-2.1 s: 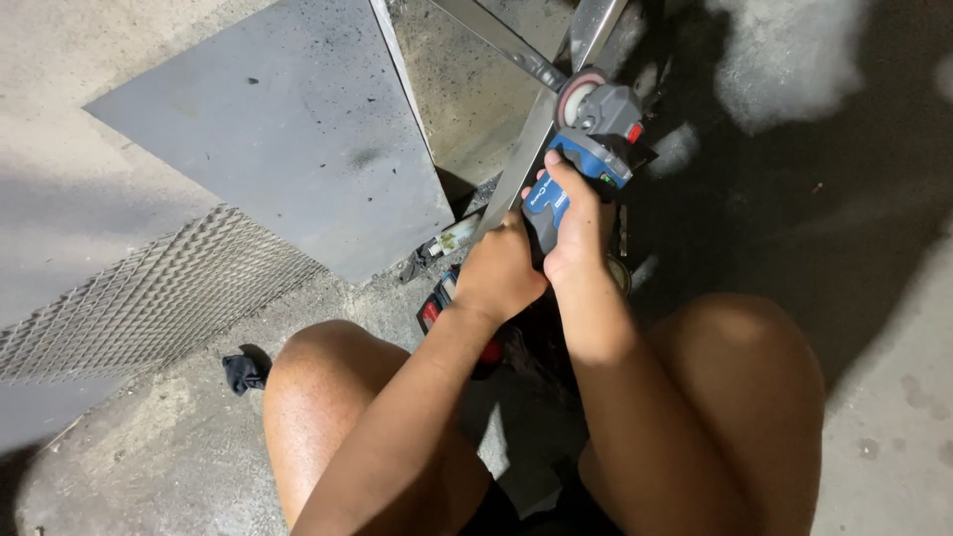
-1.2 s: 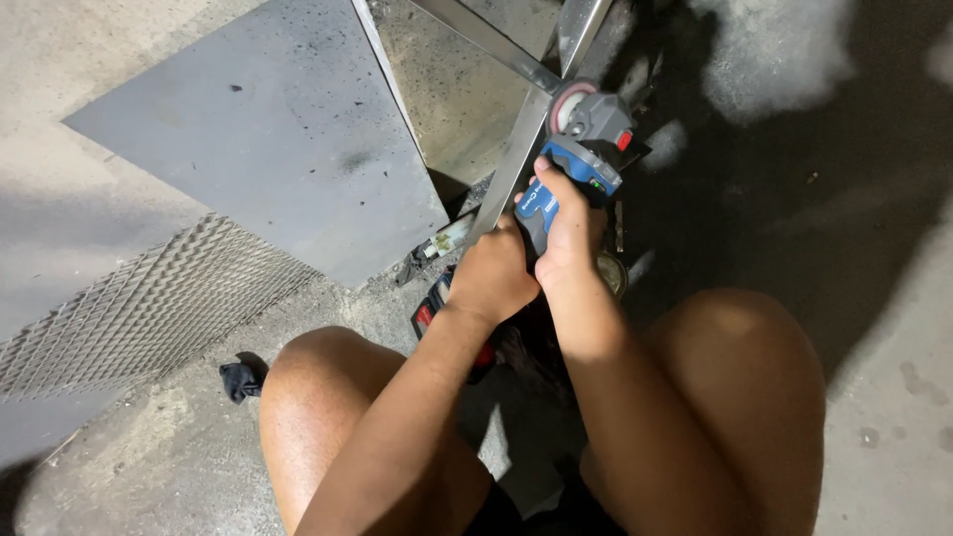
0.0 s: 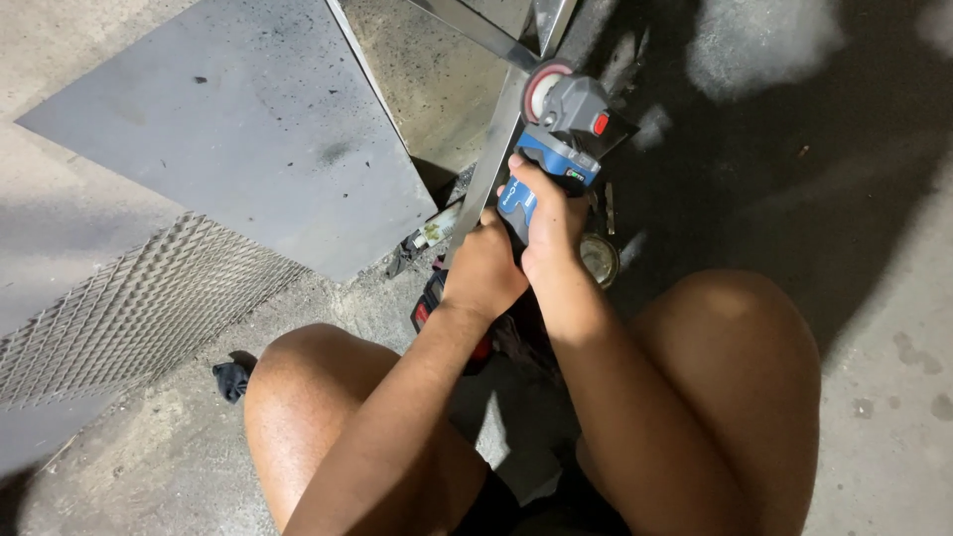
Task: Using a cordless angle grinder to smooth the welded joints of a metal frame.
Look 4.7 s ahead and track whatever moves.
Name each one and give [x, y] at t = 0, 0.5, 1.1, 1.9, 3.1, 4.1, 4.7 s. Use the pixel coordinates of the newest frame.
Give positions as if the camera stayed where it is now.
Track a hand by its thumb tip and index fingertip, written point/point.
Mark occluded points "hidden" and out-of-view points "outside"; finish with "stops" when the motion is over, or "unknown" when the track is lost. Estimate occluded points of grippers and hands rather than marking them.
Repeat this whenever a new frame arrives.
left hand: [515, 264]/[496, 228] [514, 261]/[494, 223] [508, 258]/[490, 218] [521, 252]/[479, 212] [506, 264]/[476, 218] [512, 257]/[475, 215] [512, 257]/[485, 224]
right hand: [513, 158]/[533, 164] [523, 149]/[541, 157] [518, 150]/[537, 157] [497, 145]/[522, 150] [493, 150]/[521, 156] [489, 149]/[517, 154] [505, 151]/[530, 155]

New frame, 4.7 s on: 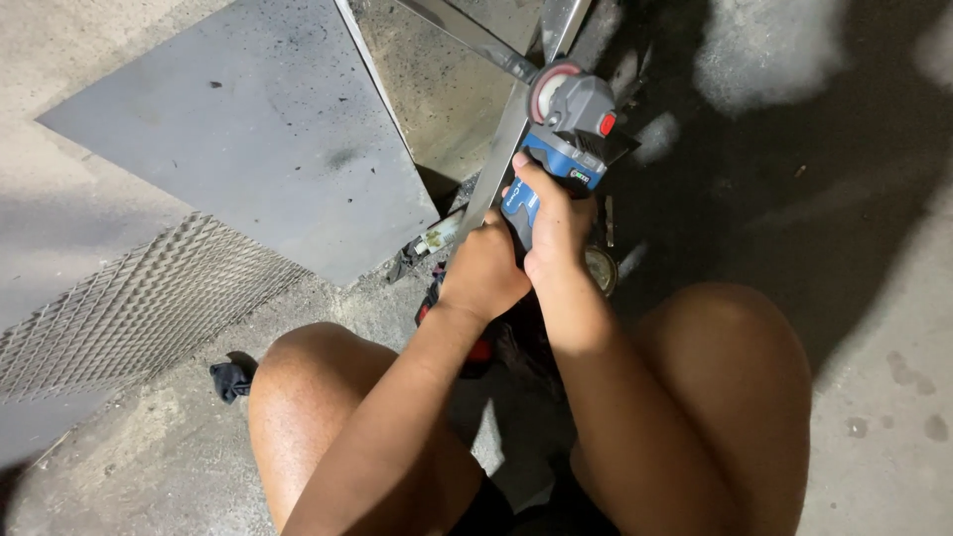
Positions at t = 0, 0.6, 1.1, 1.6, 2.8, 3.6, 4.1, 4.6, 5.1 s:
blue and grey cordless angle grinder: [523, 197] [505, 200] [510, 205] [517, 204] [510, 195] [502, 200] stops
left hand: [519, 262]/[493, 229] [529, 258]/[476, 218] [525, 262]/[477, 221] [527, 263]/[488, 226] [537, 250]/[490, 213] [533, 255]/[478, 214] [529, 260]/[474, 216] [528, 254]/[471, 210] [527, 262]/[476, 217]
right hand: [517, 157]/[541, 163] [482, 152]/[512, 149] [490, 162]/[513, 164] [506, 163]/[532, 165] [484, 140]/[513, 140] [462, 152]/[496, 143] [459, 158]/[494, 149] [454, 159]/[490, 143] [462, 154]/[512, 152]

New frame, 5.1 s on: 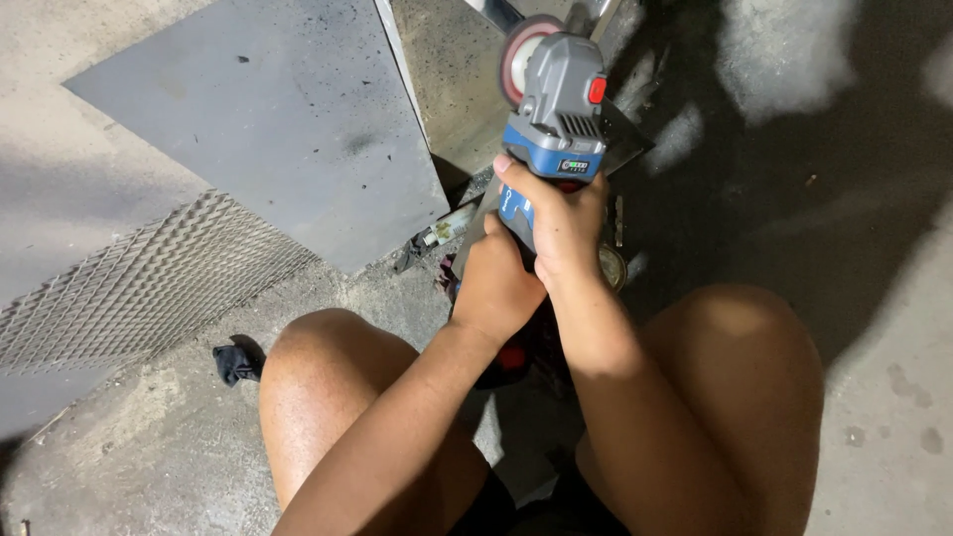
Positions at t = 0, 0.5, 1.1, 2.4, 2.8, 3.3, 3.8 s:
left hand: [541, 262]/[491, 215] [548, 259]/[486, 209] [543, 269]/[488, 228] [543, 265]/[488, 221] [535, 263]/[490, 218] [556, 247]/[518, 220] [524, 263]/[508, 231]
right hand: [487, 151]/[534, 152] [467, 176]/[515, 146] [497, 175]/[532, 169] [486, 162]/[524, 157] [502, 153]/[528, 155] [510, 141]/[546, 142] [537, 154]/[552, 160]

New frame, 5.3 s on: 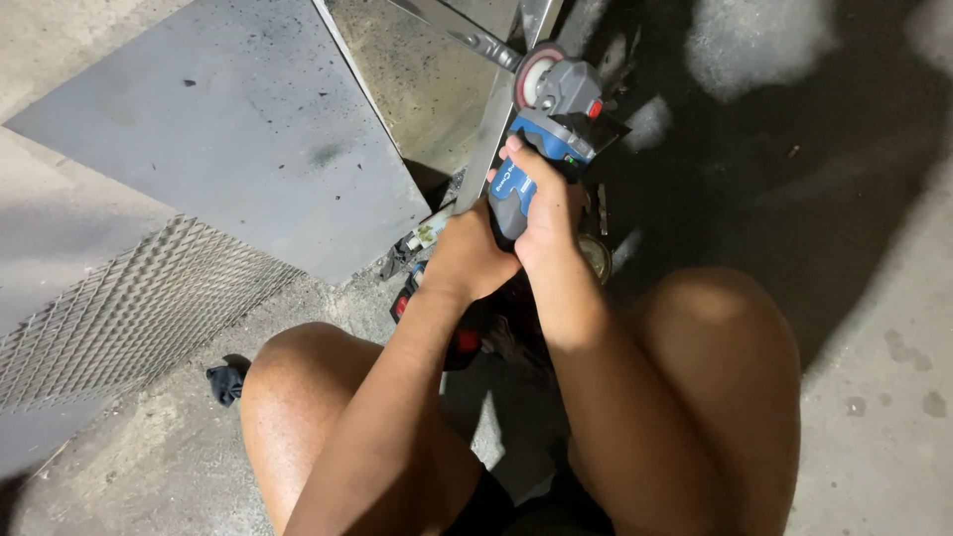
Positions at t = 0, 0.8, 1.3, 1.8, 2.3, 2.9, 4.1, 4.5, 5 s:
left hand: [525, 247]/[500, 219] [520, 243]/[491, 209] [517, 244]/[492, 201] [514, 250]/[496, 210] [517, 251]/[495, 215] [516, 257]/[497, 218] [508, 256]/[492, 214] [507, 256]/[488, 216] [517, 247]/[488, 204]

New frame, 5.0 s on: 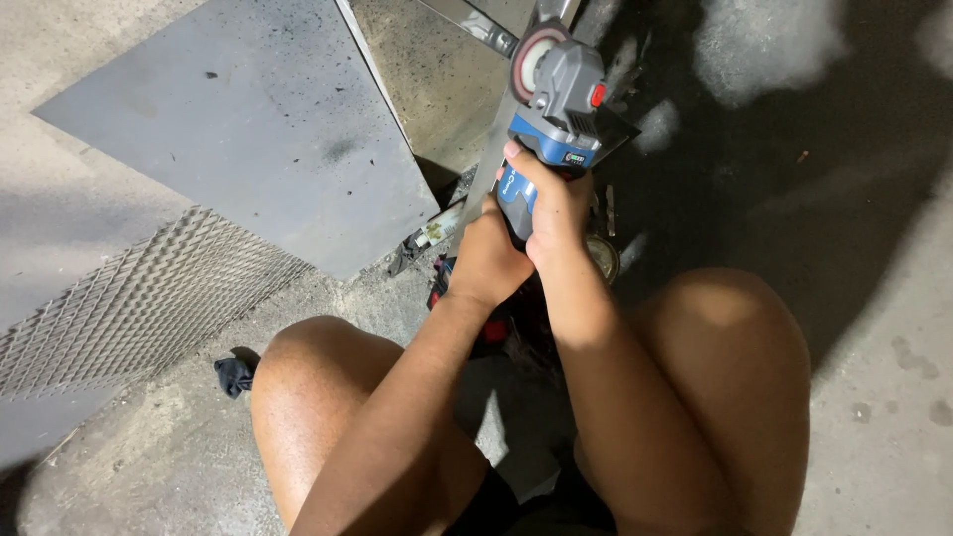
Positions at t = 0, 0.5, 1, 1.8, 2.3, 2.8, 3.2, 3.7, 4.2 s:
left hand: [525, 244]/[496, 202] [525, 250]/[496, 211] [541, 251]/[499, 215] [555, 248]/[506, 211] [547, 240]/[501, 204] [544, 236]/[489, 197] [540, 237]/[492, 204] [540, 237]/[489, 202] [535, 246]/[496, 211]
right hand: [507, 141]/[537, 141] [511, 140]/[541, 142] [515, 147]/[544, 150] [514, 155]/[549, 149] [508, 148]/[557, 141] [490, 135]/[557, 123] [497, 135]/[563, 126] [485, 134]/[554, 124] [524, 134]/[573, 144]

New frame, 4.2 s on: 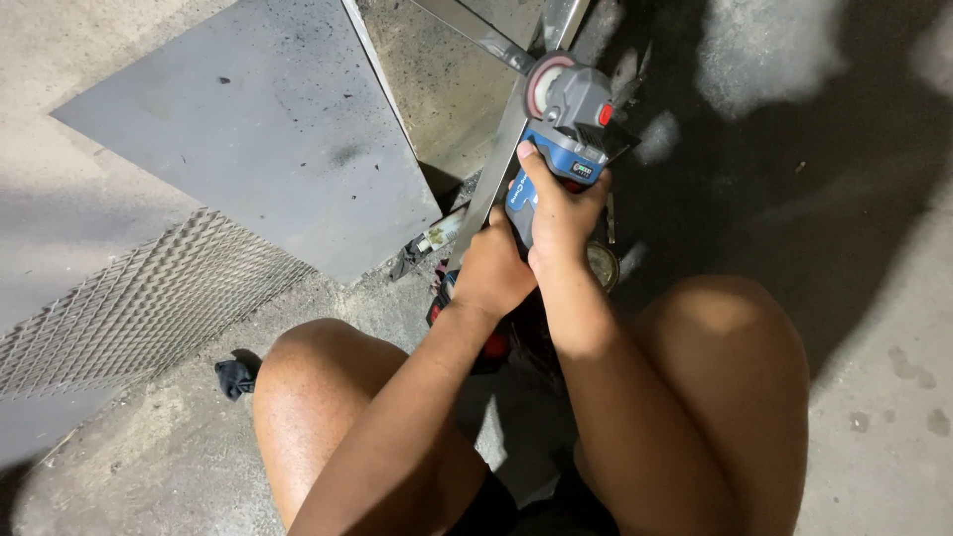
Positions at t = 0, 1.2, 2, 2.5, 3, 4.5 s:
right hand: [530, 144]/[578, 154] [534, 144]/[583, 155] [517, 146]/[573, 140] [519, 145]/[575, 139] [514, 154]/[567, 149] [511, 161]/[562, 154]

